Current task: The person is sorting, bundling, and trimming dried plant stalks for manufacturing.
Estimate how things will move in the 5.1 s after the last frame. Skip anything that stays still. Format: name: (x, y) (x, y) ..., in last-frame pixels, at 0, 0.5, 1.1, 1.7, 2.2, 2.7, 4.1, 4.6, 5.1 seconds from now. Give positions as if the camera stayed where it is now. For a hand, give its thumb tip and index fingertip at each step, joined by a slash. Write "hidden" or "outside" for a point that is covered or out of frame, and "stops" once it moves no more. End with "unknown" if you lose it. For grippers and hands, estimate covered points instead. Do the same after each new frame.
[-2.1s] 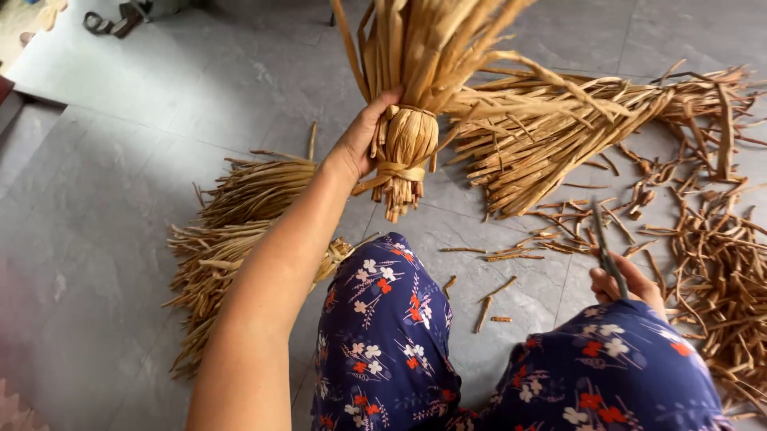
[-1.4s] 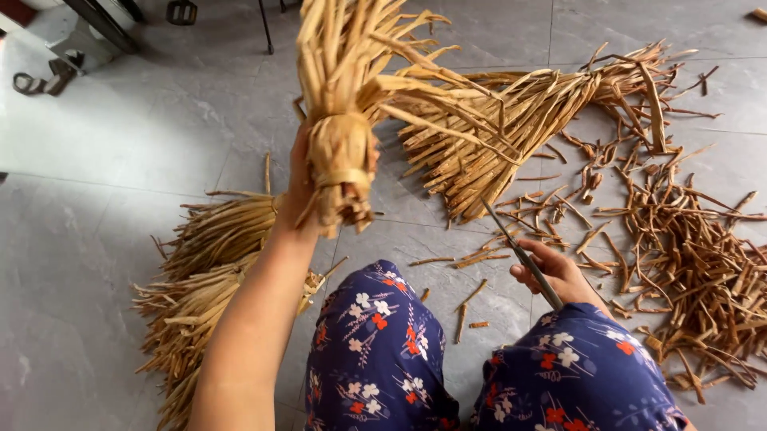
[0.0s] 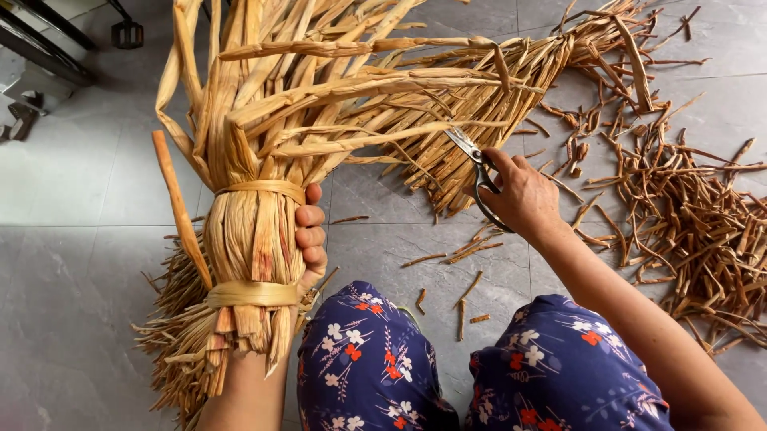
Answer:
trimmed straw bundle with double-tied head: (258, 138) (264, 136) (253, 152) (260, 203) (243, 175) (131, 282) (230, 270) stops
dark-handled metal scissors: (479, 164) (494, 178) (531, 189) (526, 169) (545, 232) (545, 249) (643, 251) (606, 263) (613, 269)
loosely tied bundle of untrimmed stalks: (515, 78) (515, 78) (515, 78) (515, 78) (515, 78) (515, 78) (515, 78) (490, 112) outside
left hand: (241, 203)/(315, 188) (247, 197)/(321, 185) (247, 239)/(314, 228) (220, 273)/(323, 272) (214, 246)/(289, 233) (169, 268)/(207, 255) (425, 180)/(418, 166) (519, 168)/(512, 137) (497, 86)/(481, 81)
right hand: (472, 191)/(487, 155) (497, 197)/(501, 166) (524, 212)/(543, 183) (514, 189)/(532, 147) (534, 242)/(552, 222) (530, 261)/(551, 241) (629, 253)/(641, 247) (601, 285)/(629, 257) (599, 208)/(601, 179)

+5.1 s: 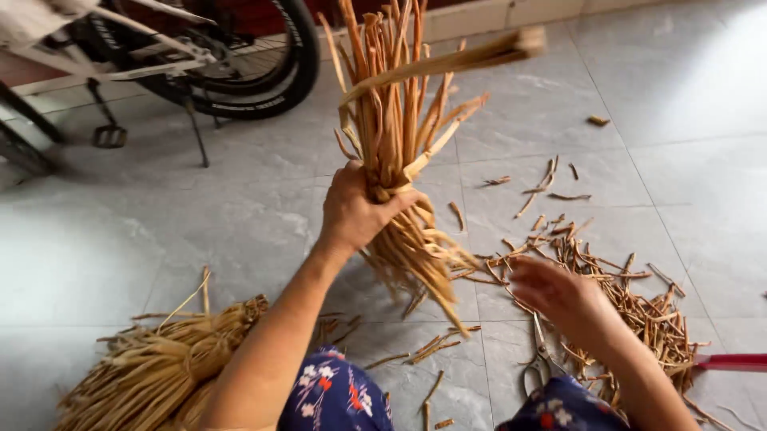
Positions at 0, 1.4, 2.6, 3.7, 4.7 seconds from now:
loosely tied bundle of untrimmed stalks: (393, 192) outside outside outside outside
left hand: (418, 199)/(404, 189) (308, 232)/(313, 174) (298, 216)/(319, 191) (296, 213)/(304, 181) (326, 262)/(330, 225)
right hand: (514, 300)/(513, 268) (373, 258)/(382, 240) (391, 269)/(393, 278) (368, 277)/(370, 280) (395, 248)/(398, 226)

